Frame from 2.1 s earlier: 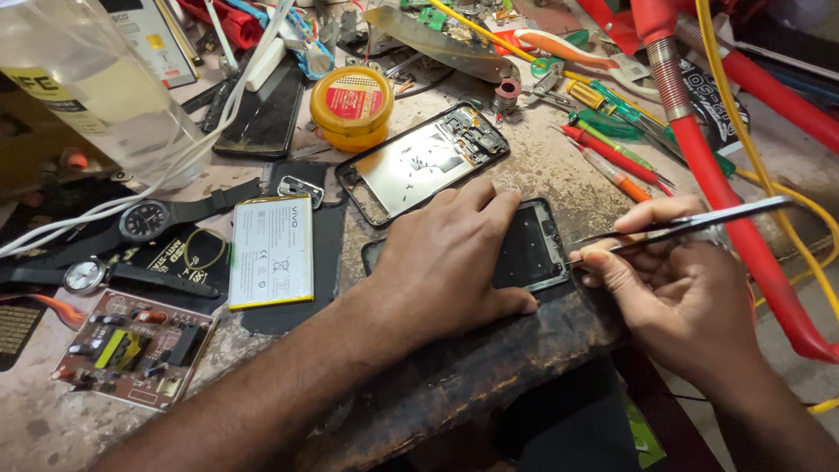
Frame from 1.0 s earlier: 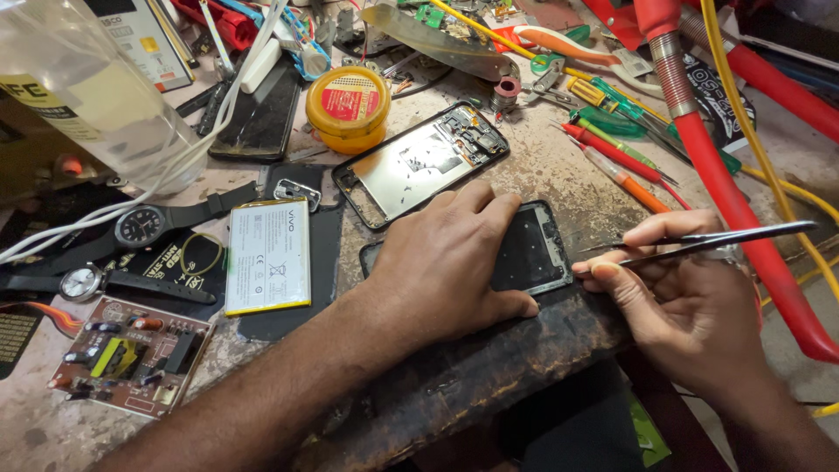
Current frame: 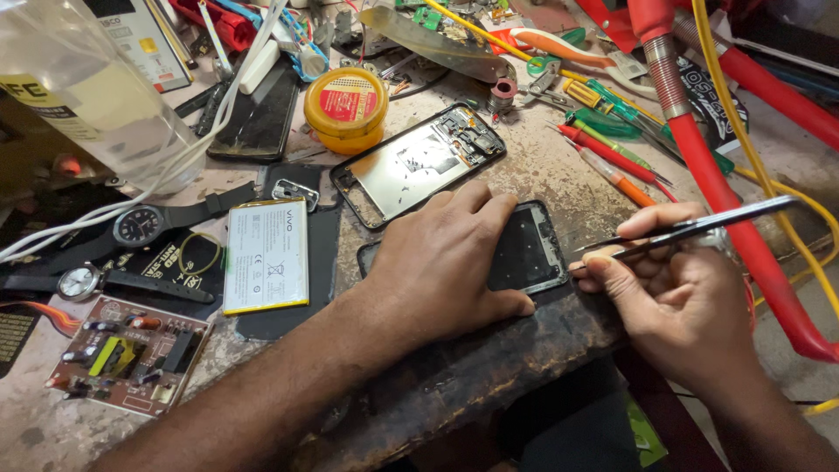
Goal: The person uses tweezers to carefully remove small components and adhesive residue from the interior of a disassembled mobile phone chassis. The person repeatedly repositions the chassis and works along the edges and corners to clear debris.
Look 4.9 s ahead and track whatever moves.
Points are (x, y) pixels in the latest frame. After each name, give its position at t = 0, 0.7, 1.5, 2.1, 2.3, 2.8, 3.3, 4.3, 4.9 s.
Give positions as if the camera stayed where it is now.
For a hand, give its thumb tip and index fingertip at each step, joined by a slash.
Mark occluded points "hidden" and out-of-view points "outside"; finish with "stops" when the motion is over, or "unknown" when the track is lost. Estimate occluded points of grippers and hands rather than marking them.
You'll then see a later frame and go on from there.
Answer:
metal tweezers: (684, 228) (680, 226) (682, 240) (686, 265) (713, 268) (734, 282) (718, 277) (726, 277) (708, 254)
black and grey phone chassis frame: (501, 253) (502, 253) (500, 255) (500, 253) (502, 255) (496, 244) (456, 213) (465, 268) (509, 268)
left hand: (524, 313)/(499, 214) (525, 313)/(505, 209) (525, 315)/(496, 216) (524, 315)/(497, 216) (526, 313)/(495, 216) (557, 237)/(508, 275) (507, 197)/(529, 143) (592, 328)/(582, 272) (567, 329)/(529, 227)
right hand: (599, 261)/(626, 231) (597, 264)/(611, 232) (598, 263)/(617, 237) (595, 283)/(634, 253) (630, 266)/(681, 246) (668, 279)/(711, 253) (626, 275)/(650, 245) (646, 289)/(672, 257) (608, 268)/(634, 232)

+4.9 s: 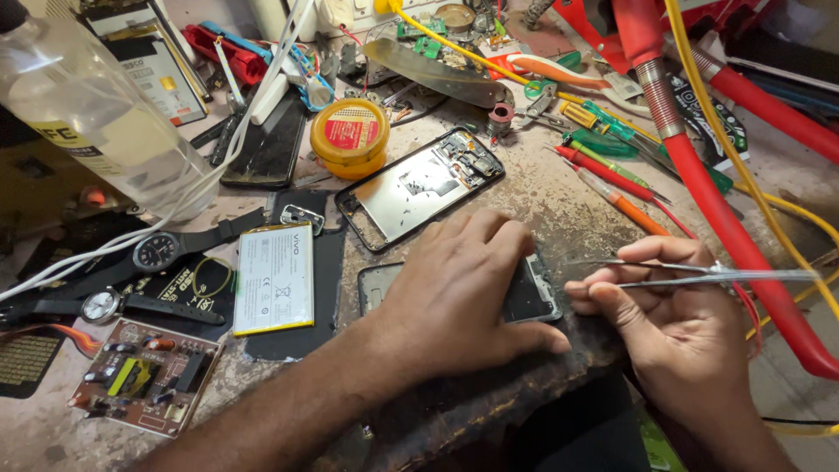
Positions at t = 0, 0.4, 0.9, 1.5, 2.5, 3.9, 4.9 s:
metal tweezers: (701, 274) (675, 275) (632, 274) (656, 332) (679, 275) (668, 260) (654, 249)
left hand: (561, 350)/(523, 250) (541, 347)/(515, 285) (539, 345)/(517, 286) stops
right hand: (603, 288)/(628, 253) (588, 299)/(610, 264) (564, 283)/(578, 260) (571, 305)/(598, 296) (591, 278)/(618, 255) (585, 279)/(620, 249) (578, 264)/(614, 236)

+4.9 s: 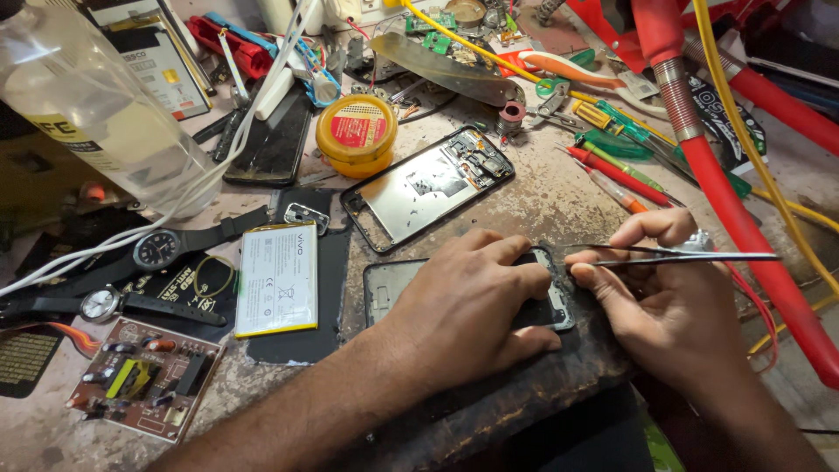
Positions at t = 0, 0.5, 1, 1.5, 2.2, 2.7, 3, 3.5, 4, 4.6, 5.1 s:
metal tweezers: (671, 256) (666, 261) (663, 236) (627, 185) (643, 194) (649, 201) (652, 196) (650, 196) (647, 197) (645, 193) (668, 194)
left hand: (551, 349)/(532, 296) (551, 349)/(532, 296) (549, 345)/(523, 295) (554, 342)/(534, 288) (551, 345)/(539, 253) (552, 343)/(536, 250) (553, 342)/(537, 251) (551, 342)/(538, 252) (553, 341)/(537, 253) (549, 341)/(537, 260) (555, 340)/(546, 257)
right hand: (590, 270)/(629, 242) (577, 271)/(620, 248) (579, 260)/(618, 229) (565, 244)/(593, 186) (578, 246)/(601, 206) (579, 255)/(602, 209) (581, 246)/(605, 207) (580, 245)/(608, 205) (580, 247)/(608, 207) (579, 240)/(605, 202) (595, 234)/(622, 194)

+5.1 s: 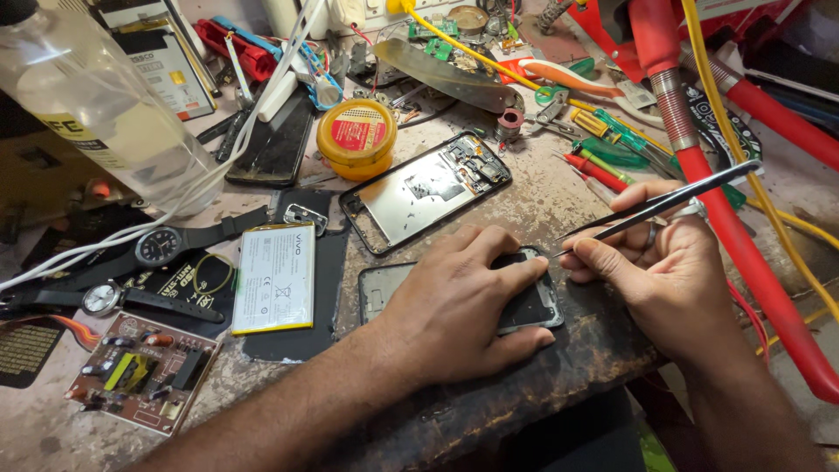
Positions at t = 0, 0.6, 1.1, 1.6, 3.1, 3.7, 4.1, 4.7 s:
metal tweezers: (659, 203) (645, 208) (643, 209) (649, 215) (613, 206) (610, 217) (610, 231) (652, 221)
left hand: (545, 344)/(538, 263) (549, 343)/(525, 259) (545, 346)/(514, 263) (543, 345)/(512, 265) (545, 347)/(505, 279) stops
right hand: (587, 241)/(615, 202) (576, 248)/(604, 211) (574, 247)/(604, 211) (574, 258)/(601, 222) (560, 253)/(576, 222) (561, 262)/(570, 229) (562, 273)/(571, 249) (578, 262)/(602, 218)

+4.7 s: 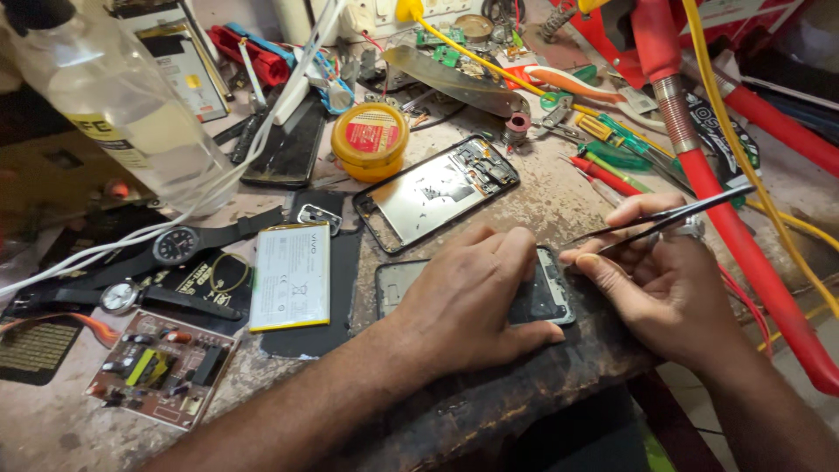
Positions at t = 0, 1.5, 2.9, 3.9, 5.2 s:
metal tweezers: (659, 219) (631, 199) (582, 201) (607, 179) (639, 196)
left hand: (555, 342)/(519, 275) (559, 342)/(528, 276) (556, 345)/(537, 282) (558, 346)/(533, 283) (557, 344)/(529, 279)
right hand: (588, 259)/(611, 216) (575, 245)/(592, 209) (532, 244)/(546, 215) (569, 245)/(580, 202) (574, 245)/(600, 205)

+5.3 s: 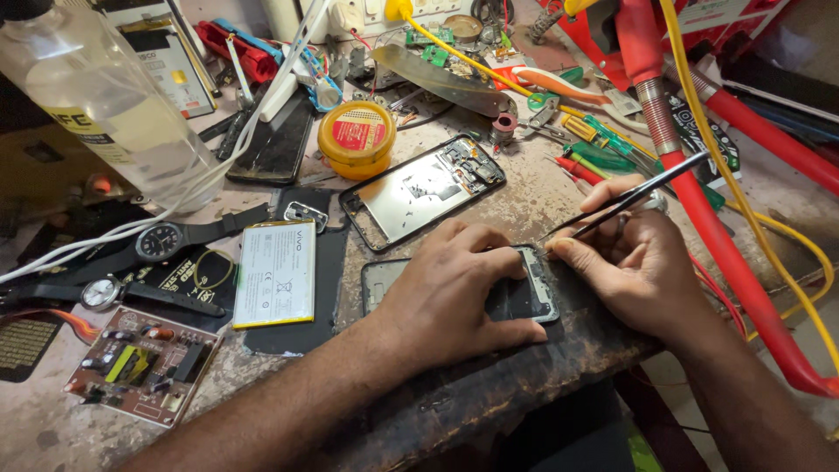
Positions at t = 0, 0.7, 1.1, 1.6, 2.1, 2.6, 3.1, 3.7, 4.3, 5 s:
metal tweezers: (627, 198) (640, 191) (618, 243) (605, 252) (607, 248) (597, 249) (601, 247) (603, 247) (612, 241) (612, 241)
black and grey phone chassis frame: (498, 290) (500, 290) (508, 263) (484, 314) (480, 312) (472, 320) (471, 321) (474, 319) (479, 289) (487, 292)
left hand: (537, 341)/(512, 277) (540, 340)/(519, 274) (567, 320)/(524, 191) (537, 219)/(520, 220) (513, 213)/(502, 213) (507, 232)/(508, 226) (499, 226)/(493, 214) (514, 228)/(496, 229) (486, 197)/(465, 210) (517, 217)/(506, 210)
right hand: (556, 247)/(584, 207) (585, 209)/(610, 187) (565, 240)/(575, 234) (561, 267)/(584, 259) (558, 255)/(579, 250) (548, 258)/(571, 255) (551, 256)/(571, 249) (553, 254)/(572, 246) (556, 242)/(577, 237) (562, 246)/(580, 237)

